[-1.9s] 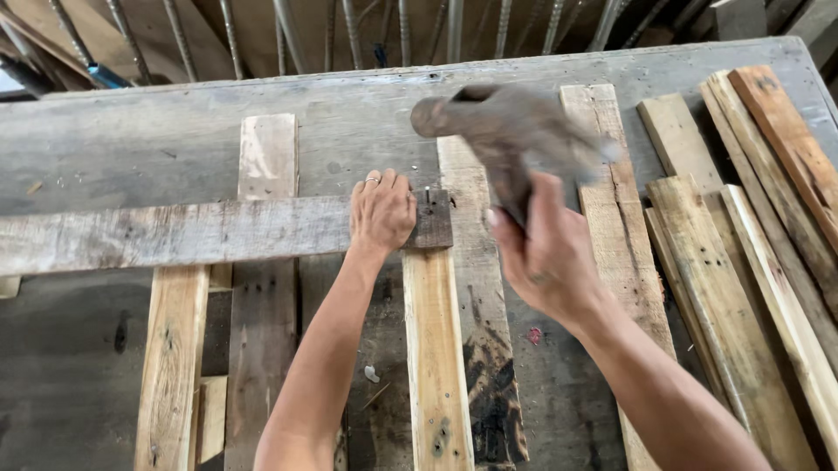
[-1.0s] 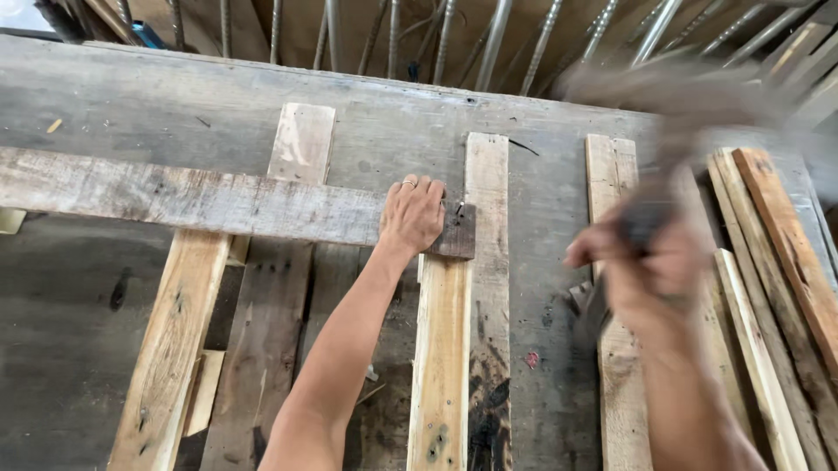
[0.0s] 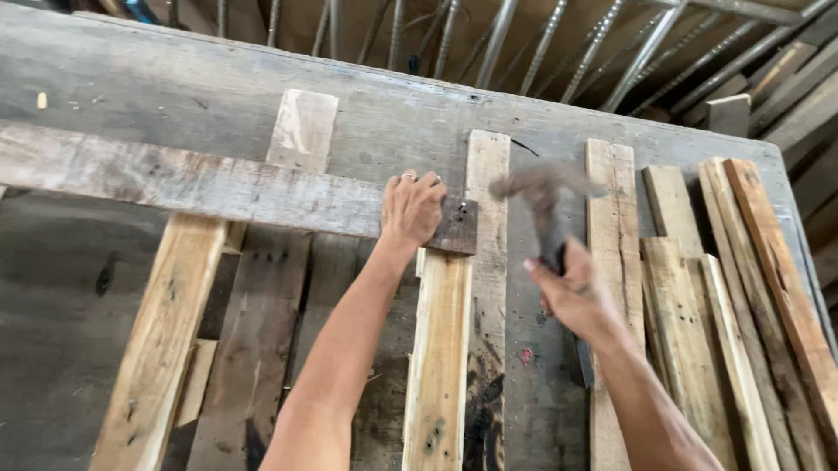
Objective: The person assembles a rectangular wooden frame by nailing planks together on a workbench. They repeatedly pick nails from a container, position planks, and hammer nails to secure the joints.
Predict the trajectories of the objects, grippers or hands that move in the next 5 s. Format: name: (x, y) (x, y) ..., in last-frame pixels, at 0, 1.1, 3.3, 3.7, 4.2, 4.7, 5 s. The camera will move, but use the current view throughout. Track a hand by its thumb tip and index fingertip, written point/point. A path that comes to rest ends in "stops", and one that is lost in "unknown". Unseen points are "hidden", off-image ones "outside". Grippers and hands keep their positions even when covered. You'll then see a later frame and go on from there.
claw hammer: (550, 242) (641, 200) outside outside outside outside outside
weathered gray-brown plank: (223, 187) (224, 186) outside outside outside outside outside
left hand: (431, 197)/(438, 197) (431, 194)/(437, 198) outside outside outside outside outside
right hand: (535, 266)/(544, 267) (605, 238)/(610, 220) (308, 430)/(324, 431) (167, 464)/(191, 445) (118, 419)/(131, 381) outside/(79, 233) outside/(32, 218)

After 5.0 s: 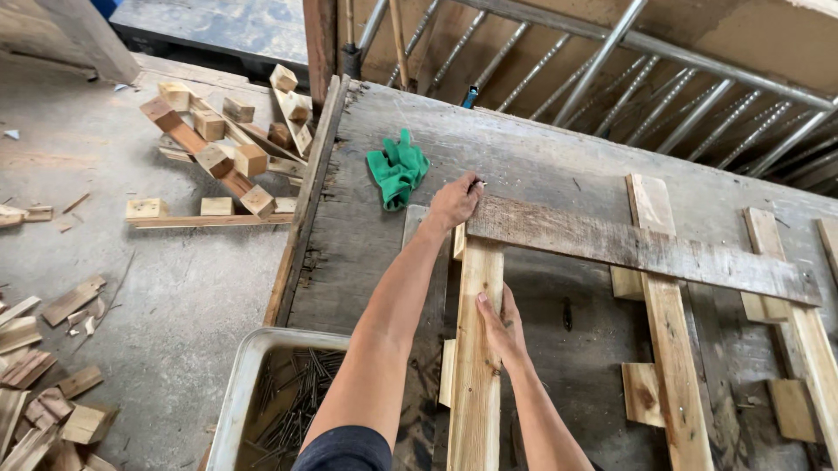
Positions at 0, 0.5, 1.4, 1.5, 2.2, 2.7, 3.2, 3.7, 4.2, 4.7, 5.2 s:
claw hammer: (532, 439) (532, 439) (532, 439) (532, 439) (532, 439) (532, 439) (532, 439) (532, 439) (532, 439) (544, 446) (555, 453)
small bunch of nails: (475, 184) (476, 190) (466, 195) (467, 196) (462, 199) (462, 204) (462, 202) (444, 179) (460, 188) (476, 196) (473, 210)
left hand: (490, 175)/(486, 174) (488, 185)/(484, 186) (491, 184)/(488, 194) (491, 185)/(486, 194) (489, 191)/(482, 199) (481, 191)/(479, 198) (479, 191)/(478, 197) (466, 170)/(465, 164) (482, 193)/(485, 192) (494, 196)/(489, 194) (485, 210)/(480, 207)
right hand: (478, 291)/(491, 275) (476, 303)/(489, 285) (478, 307)/(487, 294) (480, 307)/(486, 296) (500, 298)/(521, 278) (536, 237)/(534, 247) (538, 238)/(537, 255) (541, 236)/(538, 250) (535, 238)/(533, 254) (533, 236)/(531, 248) (518, 242)/(519, 259)

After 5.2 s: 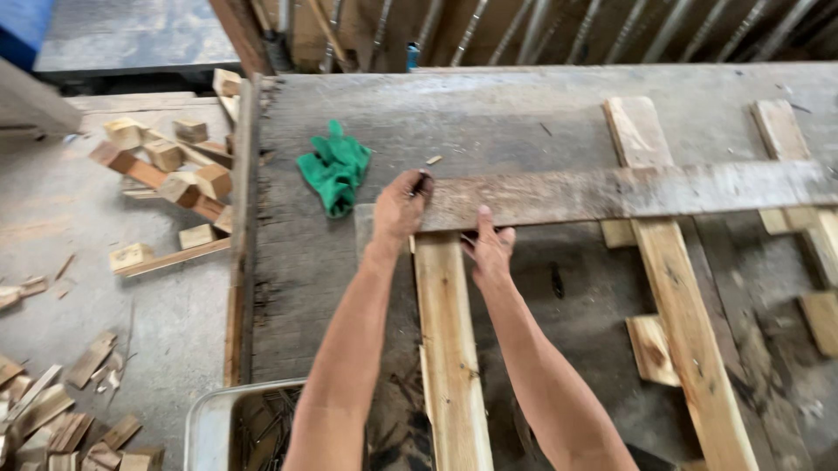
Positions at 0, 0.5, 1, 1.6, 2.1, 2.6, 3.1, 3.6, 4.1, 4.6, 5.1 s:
claw hammer: (559, 430) (572, 434) (585, 393) (568, 222) (517, 159) (529, 243) (553, 291) (525, 282) (570, 290) (507, 195) (494, 211)
left hand: (431, 182)/(427, 178) (436, 187)/(436, 178) (438, 184)/(443, 172) (439, 179)/(441, 170) (440, 181)/(442, 172) (444, 180)/(442, 165) (432, 161)/(430, 172) (432, 164)/(426, 176) (432, 168)/(427, 177) (432, 166)/(430, 174) (431, 167)/(433, 170)
right hand: (479, 208)/(487, 224) (587, 442)/(592, 415) (583, 394)/(584, 388) (557, 249)/(551, 228) (502, 183)/(513, 171) (521, 246)/(538, 239) (550, 282)/(538, 287) (520, 265)/(509, 271) (568, 304)/(565, 297) (499, 206)/(508, 190) (481, 217)/(495, 201)

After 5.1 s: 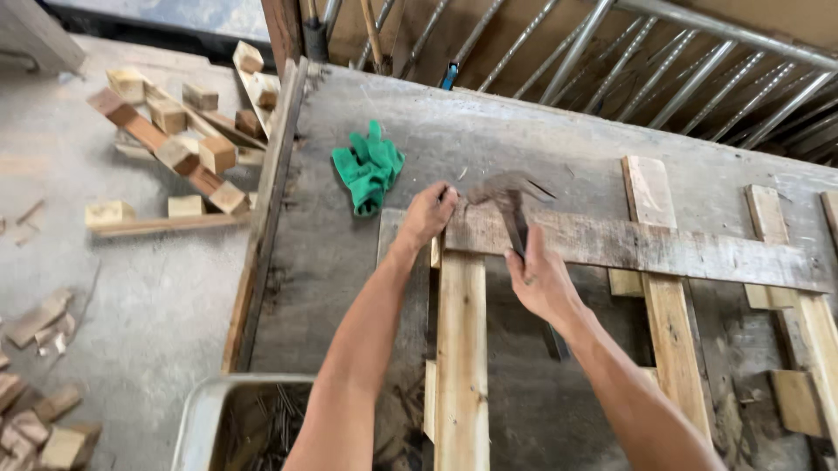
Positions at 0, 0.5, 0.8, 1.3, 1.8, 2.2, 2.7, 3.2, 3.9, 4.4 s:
claw hammer: (520, 242) (551, 223) (684, 208) (606, 232) (549, 251) (522, 245) (501, 250) (519, 283) (511, 283) (510, 284)
small bunch of nails: (443, 195) (443, 194) (440, 195) (440, 195) (440, 196) (440, 191) (390, 235) (397, 262) (425, 212) (443, 218)
left hand: (458, 187)/(457, 189) (460, 186)/(459, 191) (460, 185)/(458, 190) (462, 185)/(458, 192) (462, 181)/(458, 188) (461, 178)/(453, 177) (380, 208)/(388, 210) (395, 235)/(398, 230) (449, 204)/(444, 207) (459, 211)/(456, 207)
right hand: (503, 245)/(519, 232) (548, 226)/(584, 189) (659, 236)/(657, 228) (592, 257)/(597, 239) (537, 269)/(549, 268) (508, 260)/(524, 251) (490, 265)/(504, 254) (508, 281)/(510, 291) (497, 284)/(499, 294) (498, 285)/(499, 295)

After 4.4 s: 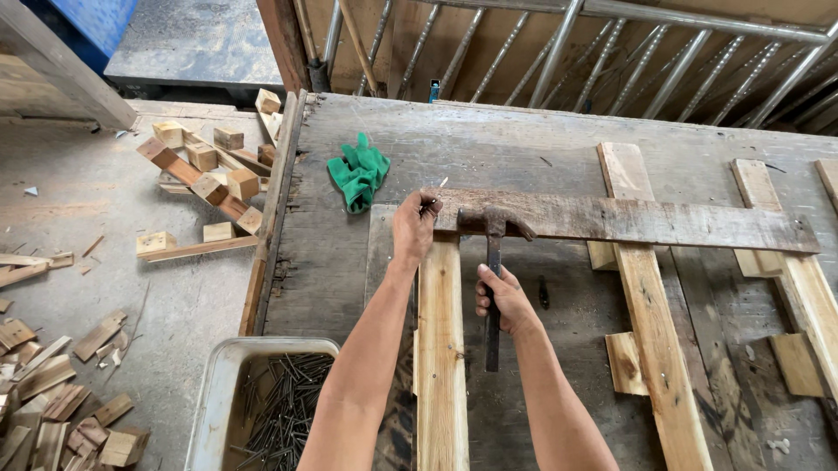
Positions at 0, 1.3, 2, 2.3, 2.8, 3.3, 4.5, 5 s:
claw hammer: (494, 266) (595, 222) (483, 246) (700, 237) (689, 240) (576, 208) (532, 271) (533, 275)
left hand: (437, 201)/(435, 198) (456, 297)/(421, 291) (460, 290)/(437, 302) (457, 293)/(436, 307) (455, 291)/(435, 304) (452, 290)/(434, 302) (432, 189)/(430, 186) (451, 192)/(444, 188)
right hand: (482, 267)/(485, 277) (520, 221)/(530, 216) (463, 257)/(477, 255) (620, 237)/(649, 208) (583, 214)/(577, 218) (529, 218)/(535, 225) (511, 279)/(524, 288) (511, 281)/(522, 285)

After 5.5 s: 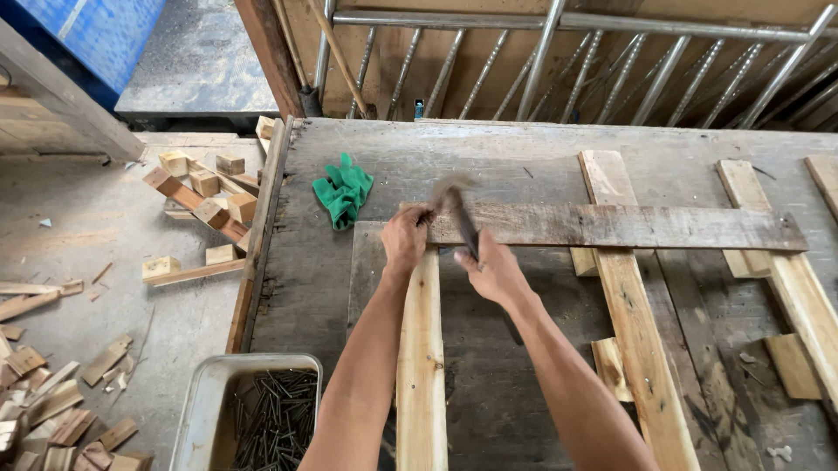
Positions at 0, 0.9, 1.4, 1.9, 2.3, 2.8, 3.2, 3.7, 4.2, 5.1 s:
claw hammer: (471, 242) (683, 205) (689, 209) (674, 203) (527, 209) (482, 221) (490, 265) (670, 451) outside outside
handful of dark nails: hidden hidden hidden hidden hidden hidden hidden (289, 395) (288, 384) (258, 451)
left hand: (432, 214)/(428, 209) (427, 289)/(406, 302) (430, 288)/(409, 300) (434, 286)/(417, 300) (436, 283)/(419, 294) (438, 281)/(422, 292) (436, 279)/(419, 292) (296, 400)/(284, 373) (312, 393)/(283, 375) (239, 428)/(257, 426)
right hand: (456, 247)/(474, 240) (596, 197)/(588, 201) (615, 204)/(621, 206) (605, 196)/(586, 205) (506, 228)/(517, 222) (466, 242)/(479, 233) (472, 284)/(486, 287) outside outside outside

